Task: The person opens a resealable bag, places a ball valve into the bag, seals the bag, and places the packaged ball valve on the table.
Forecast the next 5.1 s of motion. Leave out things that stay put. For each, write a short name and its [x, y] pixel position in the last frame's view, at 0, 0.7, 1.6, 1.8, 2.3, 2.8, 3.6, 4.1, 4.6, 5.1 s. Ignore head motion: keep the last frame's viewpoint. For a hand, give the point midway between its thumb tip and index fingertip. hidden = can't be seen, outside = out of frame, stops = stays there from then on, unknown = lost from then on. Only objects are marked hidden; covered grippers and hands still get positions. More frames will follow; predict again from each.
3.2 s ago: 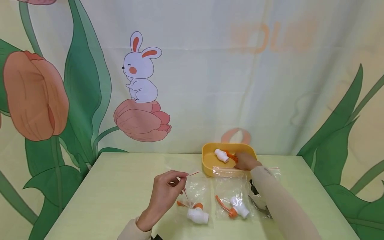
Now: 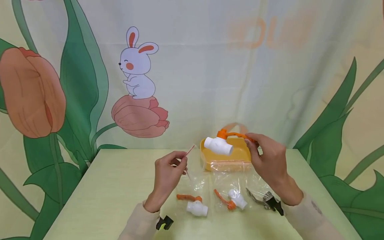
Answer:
white ball valve with orange handle: [221, 143] [209, 159] [205, 165] [205, 167] [203, 171] [202, 177] [197, 184] [195, 185] [194, 181] [192, 180]
clear resealable bag with red strip: [187, 169] [192, 169] [196, 175] [197, 176] [198, 178] [198, 179] [199, 178] [199, 176] stops
left hand: [184, 153] [188, 153] [191, 155] [194, 155] [195, 157] [197, 158] [193, 153] [191, 152] [187, 149] [186, 149]
right hand: [235, 137] [222, 150] [210, 156] [207, 157] [201, 159] [198, 161] [197, 159] [210, 159] [207, 169] [204, 166]

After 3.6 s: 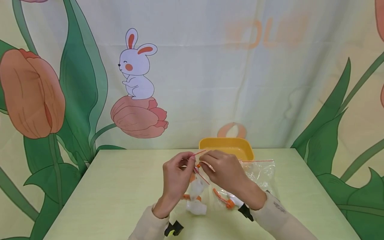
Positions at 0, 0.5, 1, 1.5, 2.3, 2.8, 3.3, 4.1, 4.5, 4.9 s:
white ball valve with orange handle: [196, 183] [194, 184] [193, 180] [191, 179] [201, 185] [210, 187] [209, 186] [206, 194] [207, 194] [205, 197]
clear resealable bag with red strip: [197, 177] [198, 175] [199, 172] [198, 172] [201, 174] [205, 176] [205, 174] [205, 183] stops
left hand: [191, 153] [189, 152] [186, 149] [185, 148] [185, 151] [180, 150] [186, 147] [201, 158] [201, 161] [201, 161]
right hand: [195, 159] [208, 158] [206, 168] [202, 166] [207, 156] [207, 151] [208, 151] [204, 159] stops

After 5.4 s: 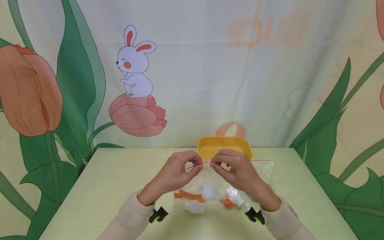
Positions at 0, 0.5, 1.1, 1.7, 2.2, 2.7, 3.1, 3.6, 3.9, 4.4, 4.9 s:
white ball valve with orange handle: [205, 194] [208, 194] [208, 194] [208, 194] [211, 193] [212, 194] stops
left hand: [197, 162] [194, 163] [192, 163] [188, 163] [186, 164] [183, 165] [180, 165] [178, 166] [177, 165] [175, 166] [180, 167]
right hand: [204, 160] [205, 160] [206, 160] [207, 159] [209, 159] [209, 159] stops

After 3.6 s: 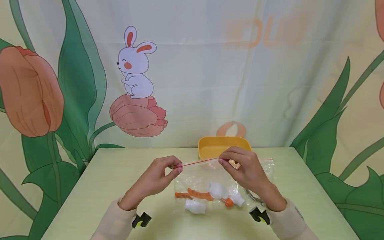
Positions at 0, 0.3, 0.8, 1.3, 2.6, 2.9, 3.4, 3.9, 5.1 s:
white ball valve with orange handle: [214, 193] [216, 193] [213, 194] [214, 194] [211, 196] [212, 195] [213, 194] [213, 194] [179, 194]
clear resealable bag with red strip: [202, 183] [203, 182] [202, 184] [203, 184] [202, 185] [202, 185] [202, 184] [202, 184] [177, 183]
left hand: [179, 165] [178, 165] [176, 166] [180, 167] [188, 166] [185, 166] [182, 165] [179, 166] [157, 160]
right hand: [212, 157] [213, 157] [213, 158] [212, 159] [210, 161] [210, 160] [211, 159] [211, 159] [197, 164]

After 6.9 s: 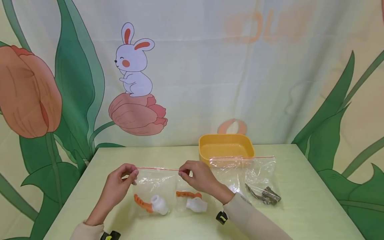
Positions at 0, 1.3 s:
white ball valve with orange handle: [155, 205] [159, 198]
clear resealable bag with red strip: [157, 192] [157, 184]
left hand: [140, 165] [145, 159]
right hand: [177, 168] [185, 160]

